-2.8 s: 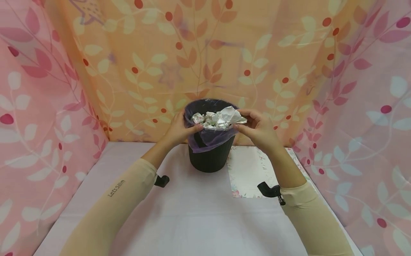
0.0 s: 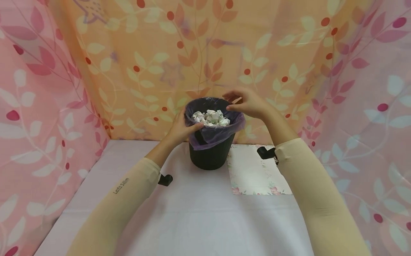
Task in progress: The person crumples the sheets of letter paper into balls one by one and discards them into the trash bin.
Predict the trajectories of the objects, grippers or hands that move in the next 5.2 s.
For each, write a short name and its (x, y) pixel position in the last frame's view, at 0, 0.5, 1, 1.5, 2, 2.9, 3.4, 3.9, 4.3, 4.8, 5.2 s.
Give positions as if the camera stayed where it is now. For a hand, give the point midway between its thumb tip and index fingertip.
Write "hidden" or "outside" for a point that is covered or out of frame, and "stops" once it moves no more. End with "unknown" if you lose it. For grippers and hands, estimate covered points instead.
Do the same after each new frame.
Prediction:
floral-bordered letter paper: (250, 169) (250, 169) (250, 169) (250, 169) (250, 169) (250, 169) (250, 169) (251, 171) (248, 178) (243, 197) (239, 201)
left hand: (193, 115) (192, 115) (190, 132) (216, 160) (234, 173) (238, 182) (235, 182) (233, 186) (229, 195) (220, 211) (214, 211)
right hand: (224, 102) (235, 111) (248, 122) (258, 130) (261, 139) (255, 152) (254, 157) (254, 164) (254, 169) (253, 180) (251, 185)

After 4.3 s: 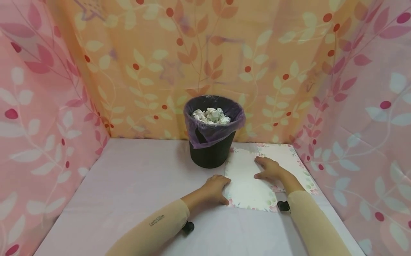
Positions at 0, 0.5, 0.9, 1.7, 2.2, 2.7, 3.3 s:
floral-bordered letter paper: (249, 177) (243, 196) (239, 201) (240, 202) (240, 194) (242, 188) (225, 171)
left hand: (229, 193) (220, 209) (214, 210) (216, 206) (218, 189) (216, 188) (195, 177)
right hand: (254, 168) (253, 179) (252, 184) (253, 185) (257, 178) (261, 176) (256, 161)

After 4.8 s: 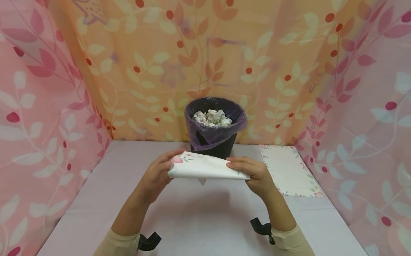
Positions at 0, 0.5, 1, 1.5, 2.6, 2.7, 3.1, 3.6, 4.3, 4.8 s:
floral-bordered letter paper: (207, 168) (208, 167) (203, 169) (203, 177) (201, 175) (204, 177) (210, 175) (211, 174) (205, 169) (206, 176)
left hand: (177, 157) (184, 167) (180, 162) (196, 171) (194, 178) (197, 180) (205, 182) (203, 173) (200, 173) (201, 180)
right hand: (233, 167) (228, 167) (215, 172) (207, 178) (205, 173) (205, 173) (209, 176) (217, 178) (205, 175) (204, 180)

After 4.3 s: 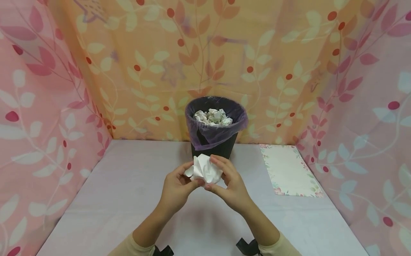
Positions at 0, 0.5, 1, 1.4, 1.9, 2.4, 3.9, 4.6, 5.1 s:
floral-bordered letter paper: (205, 169) (207, 176) (206, 172) (204, 173) (206, 180) (208, 187) (209, 183) (209, 184) (201, 186)
left hand: (200, 173) (201, 180) (203, 173) (203, 173) (201, 184) (198, 174) (205, 178) (203, 185) (198, 184)
right hand: (206, 175) (204, 180) (212, 178) (205, 180) (211, 185) (205, 191) (209, 186) (207, 189) (201, 186)

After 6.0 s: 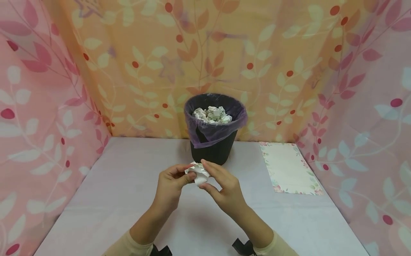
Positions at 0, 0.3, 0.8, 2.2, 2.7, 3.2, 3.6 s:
floral-bordered letter paper: (199, 173) (204, 176) (213, 165) (221, 158) (226, 148) (238, 119) (234, 97)
left hand: (195, 172) (201, 176) (192, 151) (193, 111) stops
right hand: (200, 176) (204, 180) (218, 168) (225, 160) (232, 151) (244, 121) (238, 96)

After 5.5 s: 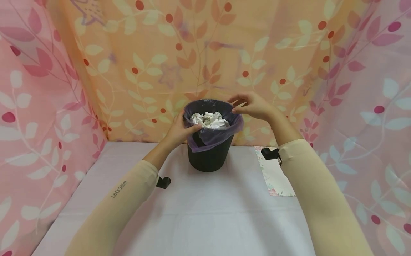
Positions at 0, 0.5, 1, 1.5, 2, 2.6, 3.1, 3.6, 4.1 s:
left hand: (190, 117) (190, 117) (190, 117) (205, 141) (238, 159) (255, 168) (259, 174) (260, 177) (264, 182)
right hand: (230, 106) (244, 113) (258, 120) (271, 129) (281, 142) (287, 157) (288, 173) (283, 185) (277, 189)

